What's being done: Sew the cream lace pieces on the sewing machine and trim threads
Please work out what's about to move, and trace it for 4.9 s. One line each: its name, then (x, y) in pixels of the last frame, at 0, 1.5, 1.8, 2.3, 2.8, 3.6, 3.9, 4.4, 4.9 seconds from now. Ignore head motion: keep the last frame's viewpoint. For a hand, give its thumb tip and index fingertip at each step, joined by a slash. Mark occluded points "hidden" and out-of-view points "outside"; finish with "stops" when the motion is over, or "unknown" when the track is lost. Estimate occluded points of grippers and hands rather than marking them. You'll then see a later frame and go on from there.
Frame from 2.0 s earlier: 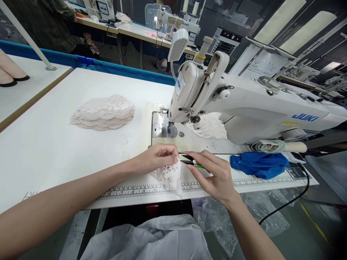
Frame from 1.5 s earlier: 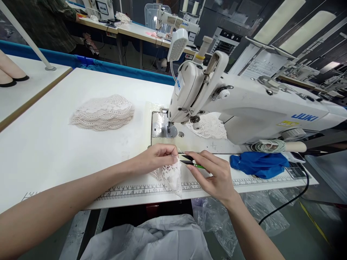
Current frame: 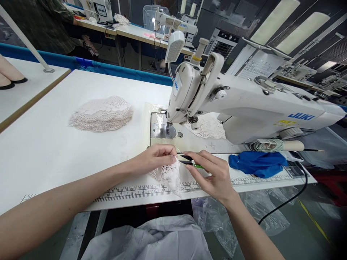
green and black thread snips: (192, 162) (189, 162) (189, 163) (189, 164) (197, 163) (194, 164) (194, 164) (195, 164) (203, 158)
right hand: (190, 165)/(185, 155) (188, 164)/(181, 155) (187, 164)/(179, 156) (186, 164)/(179, 157) (188, 161)/(182, 153) (189, 165)/(184, 155) (189, 165)/(184, 155) (190, 167)/(185, 156) (200, 160)/(194, 151)

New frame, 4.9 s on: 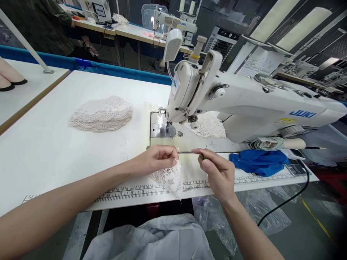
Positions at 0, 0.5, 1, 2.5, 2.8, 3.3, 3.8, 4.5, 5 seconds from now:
cream lace piece: (170, 177) (171, 178) (171, 179) (172, 171) (178, 169) (182, 161) (183, 160) outside outside
green and black thread snips: (203, 157) (189, 175) (191, 173) (197, 167) (197, 162) (205, 159) (206, 172) (187, 246) (179, 235)
left hand: (181, 161)/(175, 168) (183, 163)/(178, 169) (184, 163)/(178, 169) (182, 159)/(181, 162) (177, 155)/(179, 157) (176, 163)/(173, 172) (184, 176)/(180, 180) outside/(166, 247) (163, 245)/(158, 254)
right hand: (200, 159)/(193, 150) (197, 170)/(182, 163) (198, 166)/(186, 163) (184, 164)/(185, 161) (183, 158)/(184, 156) (191, 157)/(196, 161) (190, 165)/(189, 163) outside/(171, 243) (164, 242)/(167, 233)

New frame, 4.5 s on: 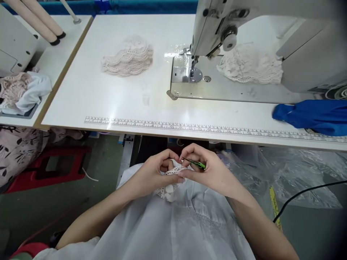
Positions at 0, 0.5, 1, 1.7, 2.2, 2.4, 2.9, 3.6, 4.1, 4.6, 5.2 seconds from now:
cream lace piece: (171, 179) (168, 177) (168, 171) (169, 170) (169, 171) (170, 171) (173, 170) stops
green and black thread snips: (197, 164) (191, 160) (187, 155) (184, 157) stops
left hand: (186, 178)/(179, 165) (177, 163)/(173, 169) (172, 155)/(172, 161) (171, 153)/(170, 162) (171, 153)/(171, 161) (171, 152)/(171, 161) (171, 152)/(171, 161) (172, 153)/(175, 158) (172, 153)/(174, 160) stops
right hand: (180, 171)/(183, 160) (178, 161)/(181, 157) (181, 157)/(178, 147) (182, 159)/(180, 151) (183, 160)/(180, 152) (183, 160)/(180, 152) (183, 160)/(180, 152) stops

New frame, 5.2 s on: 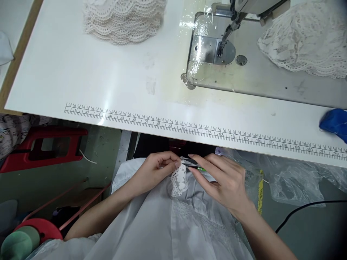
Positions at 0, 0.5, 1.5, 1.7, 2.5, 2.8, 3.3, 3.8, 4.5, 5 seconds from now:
cream lace piece: (179, 179) (180, 180) (184, 177) (185, 177) (184, 176) (185, 176) (185, 177) (184, 178) (188, 175) (189, 176)
green and black thread snips: (195, 165) (198, 170) (197, 167) (196, 166) (199, 168) (198, 168) (206, 171) (201, 171) (208, 166) (212, 166)
left hand: (181, 161)/(181, 169) (183, 163)/(183, 170) (187, 162)/(185, 169) (186, 162)/(185, 169) (186, 162)/(185, 169) (186, 162)/(186, 169) (188, 165)/(188, 170) (187, 165)/(188, 172) (189, 165)/(191, 170) (189, 168)/(191, 174)
right hand: (194, 166)/(192, 157) (192, 170)/(191, 162) (195, 167)/(194, 161) (195, 167)/(193, 161) (196, 168)/(195, 162) (195, 168)/(194, 162) (192, 168)/(195, 166) (188, 171)/(191, 171) (195, 164)/(197, 163) (198, 163)/(200, 164)

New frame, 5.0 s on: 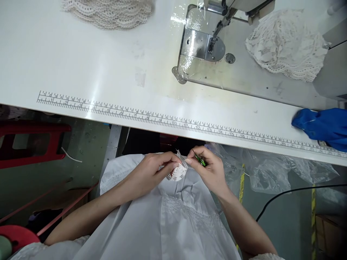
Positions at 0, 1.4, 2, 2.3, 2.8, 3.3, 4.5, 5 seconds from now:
cream lace piece: (178, 170) (178, 169) (179, 167) (178, 167) (178, 166) (174, 166) (176, 163) (169, 165)
green and black thread snips: (200, 160) (203, 161) (201, 159) (203, 158) (204, 161) (204, 174) (211, 165) (201, 171)
left hand: (178, 163)/(181, 168) (180, 166)/(179, 168) (181, 162)/(180, 164) (181, 161)/(181, 164) (181, 163)/(178, 162) (179, 163)/(174, 166) (170, 163)/(172, 168) (171, 162)/(170, 163)
right hand: (187, 158)/(189, 158) (183, 160)/(182, 161) (182, 160)/(181, 151) (181, 158)/(181, 158) (193, 152)/(190, 151) (191, 163)/(189, 166) (193, 160)/(190, 162) (184, 164)/(178, 162)

